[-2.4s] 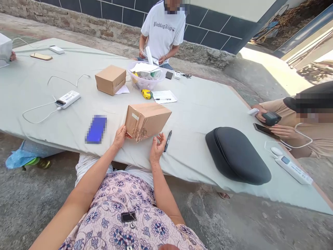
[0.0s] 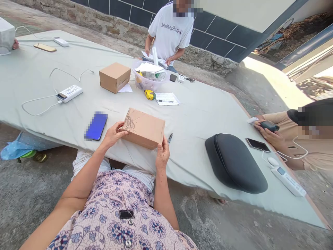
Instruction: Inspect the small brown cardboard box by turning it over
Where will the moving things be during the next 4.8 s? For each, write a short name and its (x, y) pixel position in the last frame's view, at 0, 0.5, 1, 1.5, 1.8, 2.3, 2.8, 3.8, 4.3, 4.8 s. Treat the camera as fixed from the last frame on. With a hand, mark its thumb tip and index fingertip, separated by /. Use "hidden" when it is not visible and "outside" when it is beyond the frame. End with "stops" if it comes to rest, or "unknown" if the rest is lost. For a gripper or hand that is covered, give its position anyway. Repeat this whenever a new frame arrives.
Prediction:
left hand: (128, 132)/(126, 123) (123, 134)/(123, 128) (119, 136)/(119, 135) (118, 135)/(119, 135) (122, 133)/(119, 133) (141, 143)/(125, 126) (136, 136)/(125, 122) (121, 136)/(121, 135) (128, 135)/(122, 132) (134, 138)/(123, 128)
right hand: (160, 143)/(162, 136) (156, 147)/(158, 142) (152, 149)/(152, 147) (152, 150)/(153, 147) (159, 148)/(161, 144) (145, 144)/(172, 136) (157, 144)/(173, 138) (154, 147)/(155, 147) (158, 145)/(161, 145) (142, 139)/(167, 133)

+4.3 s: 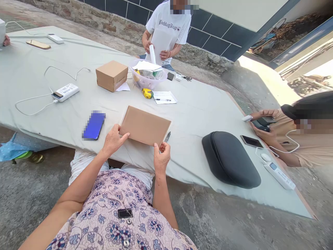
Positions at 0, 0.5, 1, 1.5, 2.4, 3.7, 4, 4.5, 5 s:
small taped brown cardboard box with black scribbles: (145, 126) (144, 125) (141, 125) (139, 123) (136, 123) (137, 122) (141, 121) (140, 118) (135, 116)
left hand: (127, 134)/(121, 132) (132, 137)/(121, 127) (136, 140)/(115, 120) (131, 136)/(114, 118) (128, 136)/(112, 119) (127, 132)/(113, 117) (126, 129)/(118, 122) (118, 124)/(114, 114) (126, 129)/(128, 119)
right hand: (157, 144)/(160, 144) (140, 138)/(165, 132) (139, 139)/(160, 133) (151, 142)/(157, 136) (165, 114)/(155, 115) (148, 141)/(152, 133) (159, 141)/(160, 134) (146, 129)/(141, 123) (138, 137)/(133, 130)

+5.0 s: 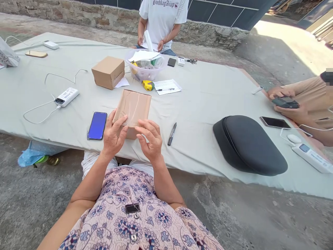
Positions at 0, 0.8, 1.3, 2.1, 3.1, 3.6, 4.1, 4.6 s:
small taped brown cardboard box with black scribbles: (133, 112) (145, 121) (142, 119) (137, 119) stops
left hand: (126, 127)/(127, 117) (139, 150)/(134, 125) (135, 141)/(129, 120) (117, 123)/(114, 116) (133, 128)/(117, 115) (134, 129)/(119, 115) (123, 132)/(119, 121) (119, 135)/(119, 134)
right hand: (139, 134)/(133, 127) (166, 124)/(167, 112) (167, 124)/(160, 119) (163, 125)/(166, 116) (151, 129)/(158, 122) (150, 129)/(158, 122) (156, 134)/(160, 127) (153, 139)/(155, 139)

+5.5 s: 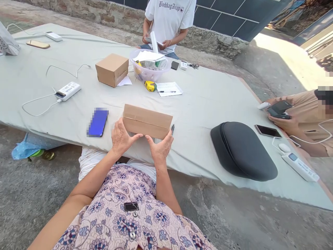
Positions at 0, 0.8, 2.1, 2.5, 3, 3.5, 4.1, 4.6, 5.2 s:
left hand: (142, 135)/(123, 118) (139, 131)/(121, 114) (120, 130)/(122, 130) (120, 130)/(121, 131) (127, 128)/(122, 123) (141, 134)/(120, 116) (121, 124)/(122, 120) (122, 126)/(122, 124) (122, 129)/(120, 127)
right hand: (146, 134)/(168, 127) (151, 133)/(167, 126) (158, 138)/(157, 138) (157, 138)/(157, 139) (158, 134)/(163, 133) (145, 134)/(164, 128) (163, 134)/(162, 133) (158, 136)/(159, 137) (154, 137)/(156, 139)

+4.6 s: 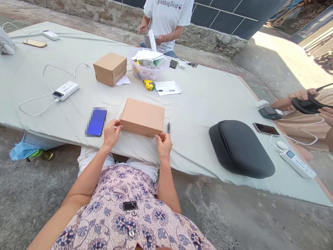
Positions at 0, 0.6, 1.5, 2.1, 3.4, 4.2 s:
left hand: (120, 126)/(121, 124) (121, 128)/(119, 127) (131, 129)/(123, 119) (140, 134)/(120, 114) (130, 126)/(118, 116) (127, 129)/(125, 123)
right hand: (156, 135)/(158, 136) (153, 136)/(155, 138) (161, 132)/(166, 136) (146, 133)/(167, 125) (156, 132)/(159, 126) (148, 120)/(145, 112)

